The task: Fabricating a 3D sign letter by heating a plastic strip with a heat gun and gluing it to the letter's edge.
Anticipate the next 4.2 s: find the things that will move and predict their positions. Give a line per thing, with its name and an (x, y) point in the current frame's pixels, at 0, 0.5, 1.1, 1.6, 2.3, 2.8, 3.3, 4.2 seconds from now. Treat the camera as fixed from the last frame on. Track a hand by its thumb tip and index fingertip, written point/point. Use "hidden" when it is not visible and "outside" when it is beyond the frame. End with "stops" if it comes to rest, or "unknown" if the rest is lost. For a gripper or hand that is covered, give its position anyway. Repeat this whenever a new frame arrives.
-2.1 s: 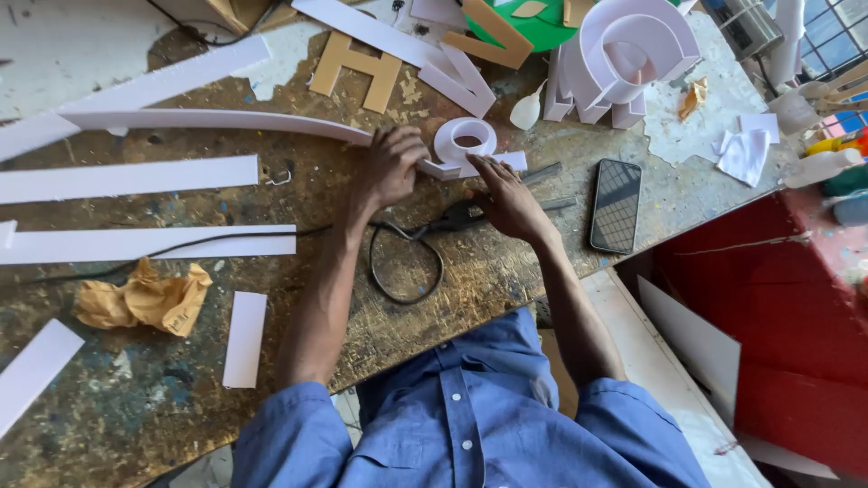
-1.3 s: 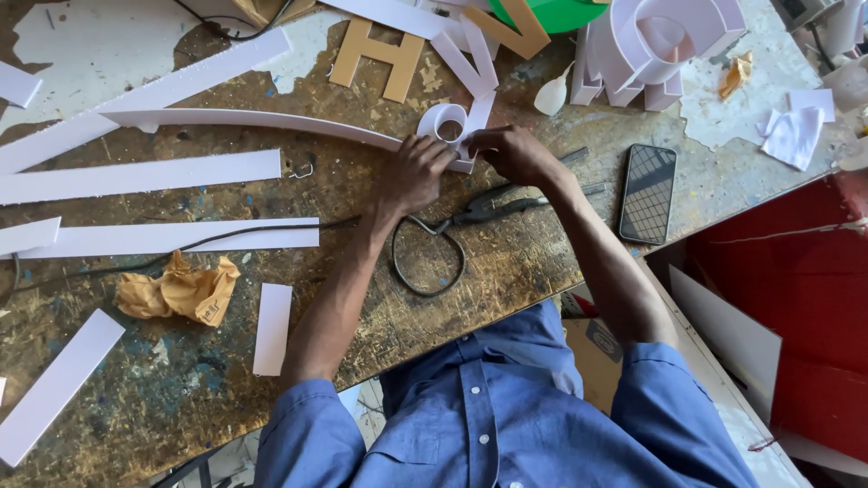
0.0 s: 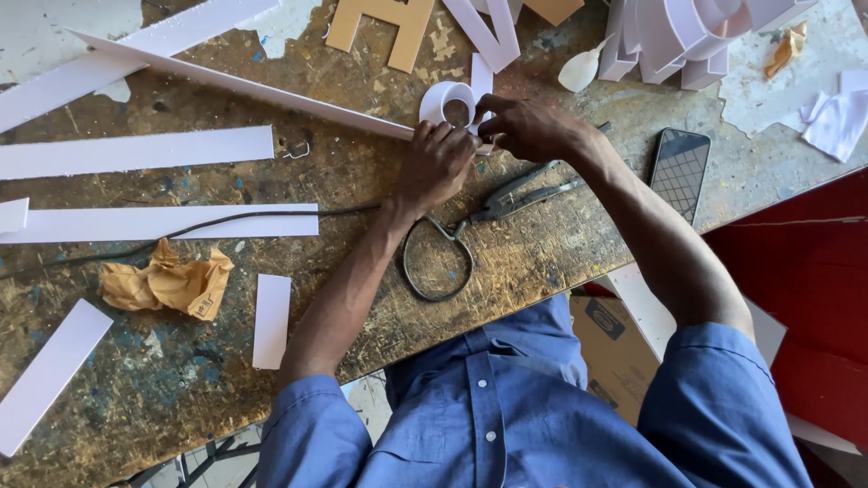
right hand: (495, 145)/(482, 145) (494, 140)/(473, 141) (494, 145)/(469, 142) (493, 144)/(471, 138) (504, 138)/(488, 124) (554, 115)/(524, 133) (555, 104)/(530, 95) (586, 112)/(609, 75)

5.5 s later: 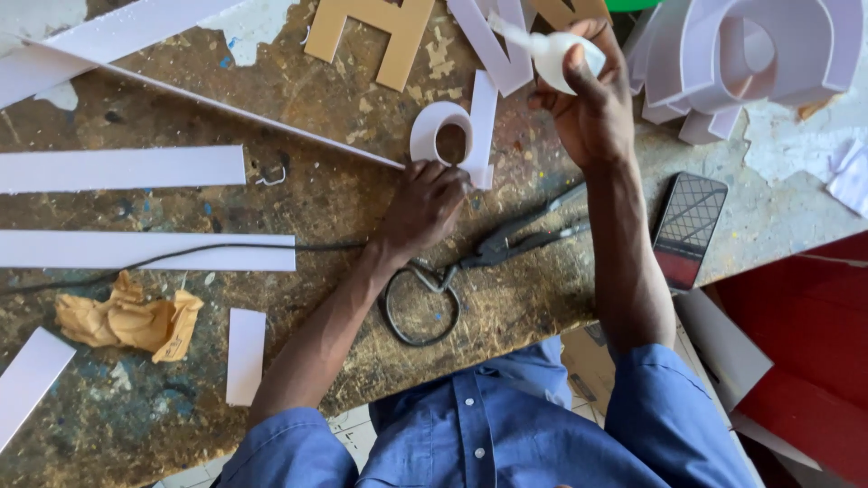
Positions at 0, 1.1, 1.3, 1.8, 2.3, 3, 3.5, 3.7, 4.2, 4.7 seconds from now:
long white plastic strip: (251, 118) (291, 137) (291, 134) (295, 131) (296, 134) (281, 129) (249, 110) (248, 113) (243, 134) (239, 143)
small white glue bottle: (559, 57) (471, 123) (471, 124) (477, 118) (483, 123) (556, 61) (541, 87) (550, 108) stops
black corded heating tongs: (522, 235) (522, 235) (522, 235) (522, 235) (522, 235) (522, 235) (522, 235) (522, 235) (522, 235) (540, 248)
left hand: (463, 195)/(467, 179) (468, 206)/(470, 200) (468, 205)/(470, 198) (472, 203)/(466, 203) (463, 208)/(463, 208) (462, 207)/(460, 204) (458, 191)/(462, 186) stops
right hand: (571, 60)/(569, 42) (474, 142)/(463, 110) (473, 145)/(461, 111) (473, 141)/(464, 103) (475, 144)/(465, 112) (561, 55)/(576, 46) (525, 107)/(533, 66) (535, 121)/(546, 91) (517, 254)/(503, 222) (521, 273)/(517, 248)

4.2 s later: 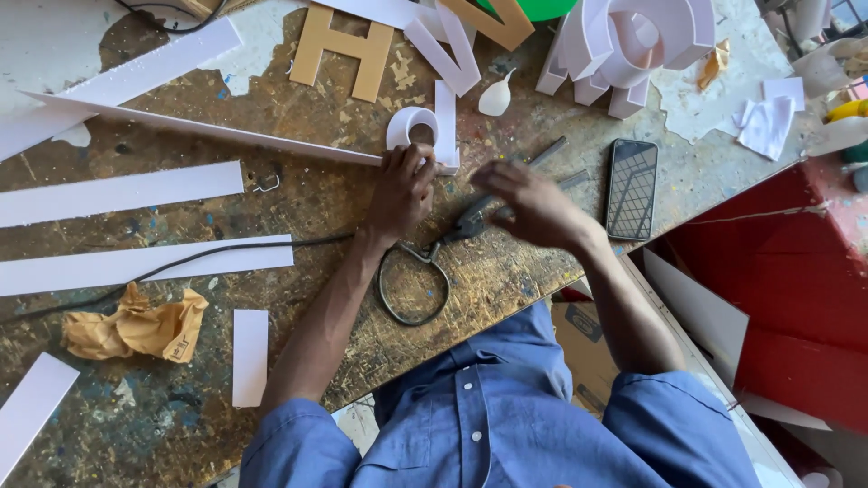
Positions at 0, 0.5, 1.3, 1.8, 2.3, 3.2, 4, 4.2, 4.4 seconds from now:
long white plastic strip: (241, 138) (238, 147) (236, 169) (242, 172) (231, 169) (235, 177) (239, 172) (237, 171) (238, 178)
white 3D letter P: (425, 130) (425, 130) (423, 131) (422, 125) (423, 124) (421, 120) stops
black corded heating tongs: (486, 211) (508, 205) (563, 181) (553, 154) (506, 104) (486, 121) stops
left hand: (422, 177)/(436, 173) (422, 176)/(438, 173) (422, 169)/(425, 168) (434, 167)/(428, 159) (441, 174)/(435, 153) (428, 166)/(432, 150) (425, 153)/(432, 148) (425, 151)/(430, 147) (428, 158)/(433, 150)
right hand: (490, 217)/(473, 190) (496, 231)/(487, 202) (515, 205)/(528, 188) (506, 161)/(537, 121) (493, 123)/(497, 77) (476, 153)/(494, 113) (476, 140)/(496, 106) stops

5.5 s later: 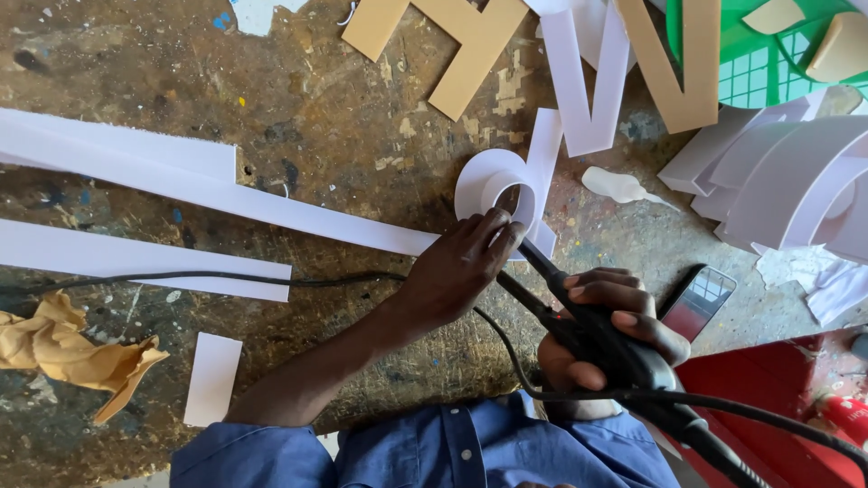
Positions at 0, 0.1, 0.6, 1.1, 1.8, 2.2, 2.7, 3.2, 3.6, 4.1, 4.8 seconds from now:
long white plastic strip: (237, 201) (237, 200) (238, 202) (239, 206) (206, 197) (210, 187) (232, 207) (232, 165) (236, 182) (231, 224) (229, 239)
black corded heating tongs: (601, 343) (596, 343) (592, 344) (581, 329) (590, 297) (592, 276) (583, 265) (581, 267) (585, 257) (584, 261) (539, 307)
left hand: (478, 253)/(514, 228) (477, 252)/(515, 227) (479, 253)/(520, 225) (485, 257)/(522, 234) (488, 243)/(535, 210) (493, 232)/(535, 197) (502, 233)/(525, 188) (492, 219)/(489, 214) (493, 233)/(494, 224) (491, 251)/(517, 225) (475, 237)/(470, 228)
right hand: (591, 392)/(628, 324) (578, 388)/(620, 319) (570, 388)/(606, 322) (556, 373)/(592, 307) (565, 312)/(575, 266) (559, 288)/(574, 247) (550, 289)/(561, 268) (548, 297)/(564, 282) (555, 288)/(567, 279) (552, 287)/(562, 276) (495, 327)/(500, 311)

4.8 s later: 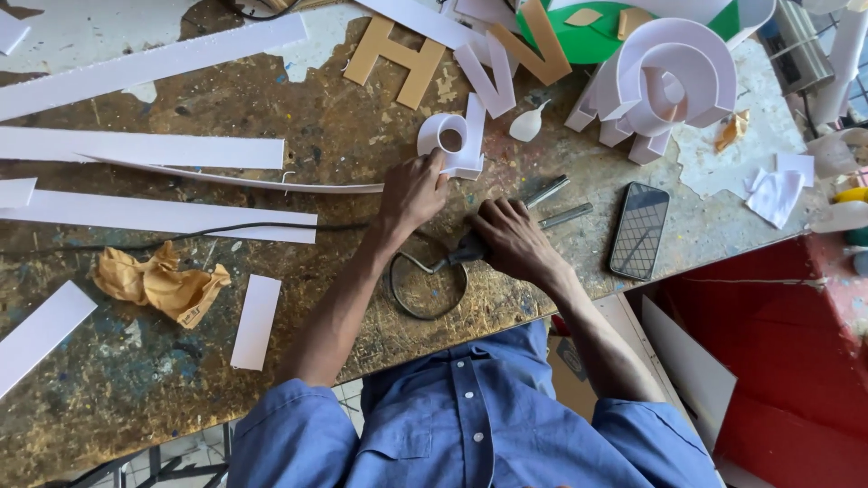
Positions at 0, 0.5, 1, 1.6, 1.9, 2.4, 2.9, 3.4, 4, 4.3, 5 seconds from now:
white 3D letter P: (454, 137) (453, 137) (455, 151) (449, 152) (447, 151) (448, 152) (451, 156) (452, 152) (461, 160) (459, 154) (459, 152)
black corded heating tongs: (509, 228) (502, 231) (502, 231) (502, 231) (502, 231) (520, 217) (573, 185) (516, 158) (497, 132) (489, 127) (485, 134)
left hand: (445, 178)/(439, 171) (446, 178)/(441, 170) (433, 195)/(444, 192) (433, 195)/(444, 192) (430, 193)/(445, 190) (432, 194)/(442, 194) (449, 202)/(451, 199) (447, 198)/(453, 188) (457, 206)/(459, 191) (458, 196)/(458, 187) (460, 189)/(459, 184)
right hand: (478, 252)/(474, 226) (473, 240)/(470, 198) (485, 202)/(479, 174) (486, 197)/(483, 163) (485, 256)/(478, 204) (511, 232)/(509, 201) (567, 193)/(582, 155) (536, 197)/(513, 145) (521, 135)/(501, 128) (503, 128)/(491, 124) (500, 137)/(487, 126)

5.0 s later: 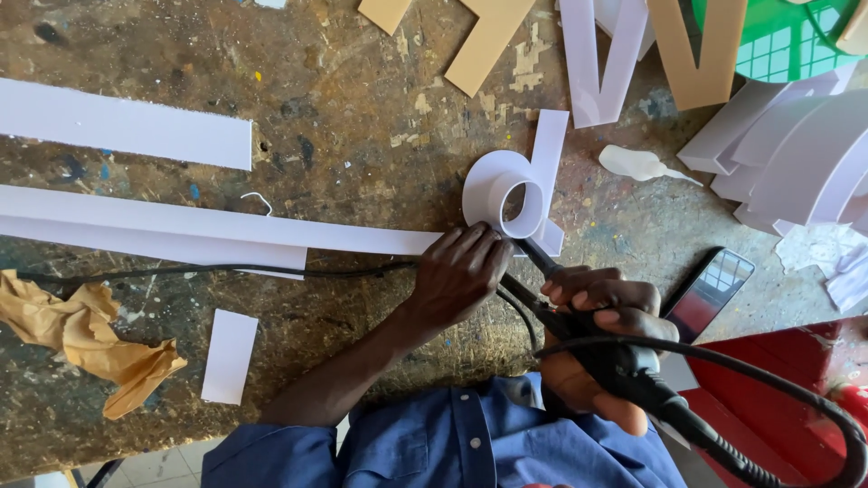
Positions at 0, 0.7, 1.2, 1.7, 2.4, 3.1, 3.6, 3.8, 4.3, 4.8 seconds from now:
long white plastic strip: (251, 229) (253, 228) (254, 226) (254, 226) (238, 223) (225, 197) (228, 211) (233, 221) (243, 196) (254, 225)
black corded heating tongs: (599, 342) (603, 339) (604, 337) (589, 343) (595, 328) (595, 326) (590, 327) (585, 329) (573, 356) (567, 382)
left hand: (504, 244)/(505, 241) (505, 244)/(506, 241) (505, 243)/(507, 240) (501, 243)/(504, 242) (494, 248)/(504, 239) (502, 238)/(512, 229) (499, 247)/(526, 226) (502, 249)/(523, 223) (501, 231)/(515, 219) (492, 229)/(503, 217)
right hand: (637, 426)/(604, 322) (644, 423)/(608, 320) (640, 415)/(603, 310) (624, 418)/(587, 312) (652, 394)/(594, 287) (646, 384)/(583, 291) (638, 379)/(574, 289) (635, 387)/(573, 293) (624, 421)/(562, 318) (520, 416)/(564, 369)

